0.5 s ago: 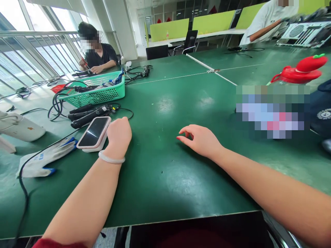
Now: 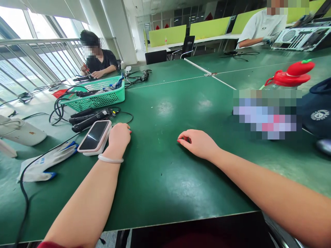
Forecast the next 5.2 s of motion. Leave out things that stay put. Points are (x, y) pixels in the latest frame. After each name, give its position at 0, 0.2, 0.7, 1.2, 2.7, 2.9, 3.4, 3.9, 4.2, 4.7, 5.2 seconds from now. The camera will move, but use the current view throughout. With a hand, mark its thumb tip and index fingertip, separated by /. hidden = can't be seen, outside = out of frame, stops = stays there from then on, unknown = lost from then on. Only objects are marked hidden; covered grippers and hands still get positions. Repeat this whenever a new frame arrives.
small circuit board module: hidden hidden hidden (164, 131) (170, 137) (170, 137) (172, 139) (173, 141) (166, 136) (167, 137) (170, 142)
left hand: (130, 131)/(131, 130) (129, 131)/(130, 130) (130, 125)/(132, 125) (167, 131)/(169, 130) (170, 141)/(173, 133) (171, 142)/(173, 133) (173, 143)/(175, 135) (173, 143)/(177, 137) (168, 139)/(170, 135) (169, 140)/(171, 136) (175, 148)/(171, 141)
right hand: (180, 140)/(180, 143) (180, 140)/(180, 143) (179, 141)/(179, 145) (176, 145)/(173, 141) (175, 139)/(174, 140) (176, 139)/(175, 139) (177, 140)/(176, 135) (178, 140)/(174, 132) (179, 142)/(176, 145) (181, 142)/(180, 146) (174, 143)/(173, 145)

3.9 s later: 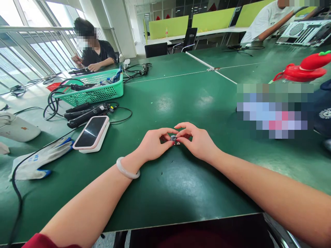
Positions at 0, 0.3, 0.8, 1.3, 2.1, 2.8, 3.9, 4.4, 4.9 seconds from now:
small circuit board module: (173, 138) (166, 133) (167, 134) (170, 139) (162, 132) (165, 134) (170, 141) (169, 134) (171, 137)
left hand: (174, 141)/(178, 134) (169, 137)/(171, 132) (169, 138)/(172, 133) (176, 146)/(171, 139) (166, 135)/(165, 130) (165, 138)/(168, 132) (175, 146)/(175, 139) (172, 139)/(171, 132) (176, 143)/(172, 137)
right hand: (179, 137)/(174, 129) (180, 140)/(177, 142) (181, 139)/(181, 144) (175, 140)/(173, 143) (170, 147)/(169, 148) (176, 143)/(173, 143) (175, 138)/(173, 141) (181, 138)/(180, 141) (177, 137)/(177, 140)

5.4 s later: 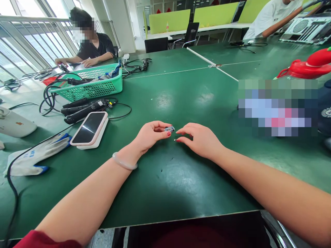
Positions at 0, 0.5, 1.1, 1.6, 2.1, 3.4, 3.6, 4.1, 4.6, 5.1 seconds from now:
small circuit board module: (170, 129) (169, 130) (171, 134) (171, 138) (172, 136) hidden hidden hidden (165, 126) (164, 128)
left hand: (173, 135)/(172, 127) (173, 136)/(172, 129) (174, 140)/(173, 132) (177, 145)/(173, 138) (176, 142)/(174, 135) unknown
right hand: (177, 139)/(176, 135) (177, 139)/(178, 143) (183, 139)/(182, 141) (178, 135)/(175, 139) (179, 135)/(174, 134) (181, 131)/(181, 131) (182, 131)/(181, 131) (181, 131)/(180, 132) (176, 140)/(172, 134) (179, 136)/(177, 138)

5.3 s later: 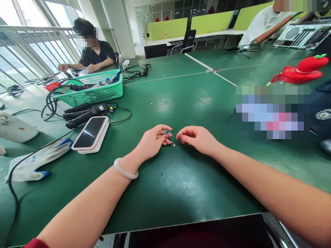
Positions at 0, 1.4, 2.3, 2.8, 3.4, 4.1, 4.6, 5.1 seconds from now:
small circuit board module: (167, 132) (173, 138) (167, 134) (170, 138) (170, 138) (165, 136) (166, 137) (169, 140)
left hand: (167, 135)/(171, 130) (174, 142)/(179, 129) (168, 137)/(171, 132) (174, 143)/(172, 137) (174, 144)/(171, 136) (168, 140)/(165, 135) (170, 142)/(164, 137) (174, 147)/(167, 140)
right hand: (180, 137)/(178, 139) (179, 138)/(179, 133) (178, 140)/(178, 144) (178, 139)/(176, 142) (177, 140)/(175, 142) (173, 140)/(172, 144) (181, 140)/(178, 145) (175, 138)/(173, 142)

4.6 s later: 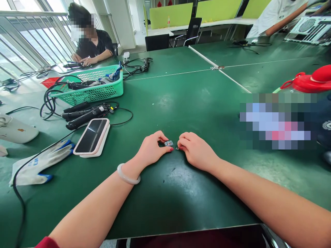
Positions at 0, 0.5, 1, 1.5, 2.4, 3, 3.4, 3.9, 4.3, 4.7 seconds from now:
small circuit board module: (169, 143) (172, 147) (172, 146) (163, 141) (170, 145) (168, 145) (169, 146) (173, 150) (173, 146) (173, 145)
left hand: (173, 148)/(167, 143) (177, 154)/(170, 147) (175, 151)/(168, 145) (167, 145)/(161, 142) (175, 152)/(166, 145) (173, 151)/(165, 145) (173, 153)/(166, 146) (177, 157)/(171, 149) (176, 154)/(170, 147) (177, 149)/(176, 142)
right hand: (184, 146)/(181, 151) (178, 146)/(176, 150) (179, 145)/(176, 149) (172, 150)/(170, 152) (178, 146)/(175, 144) (179, 147)/(177, 151) (182, 152)/(181, 154) (179, 147)/(177, 150) (179, 148)/(176, 146) (175, 150)/(176, 148)

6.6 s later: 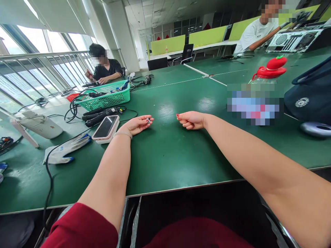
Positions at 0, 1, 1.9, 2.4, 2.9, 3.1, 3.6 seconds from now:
small circuit board module: (149, 121) (149, 121) hidden hidden hidden hidden (158, 123)
left hand: (148, 122)/(151, 117) (148, 123)/(151, 118) (144, 126)/(146, 122) (130, 127)/(131, 125) (138, 121)/(142, 120) (155, 119)/(161, 118) (159, 119)/(162, 120)
right hand: (175, 115)/(182, 119) (175, 123)/(178, 123) (182, 118)/(173, 114) (182, 119)/(173, 112) (183, 114)/(173, 111) (182, 112)/(172, 112) (180, 111)/(174, 115)

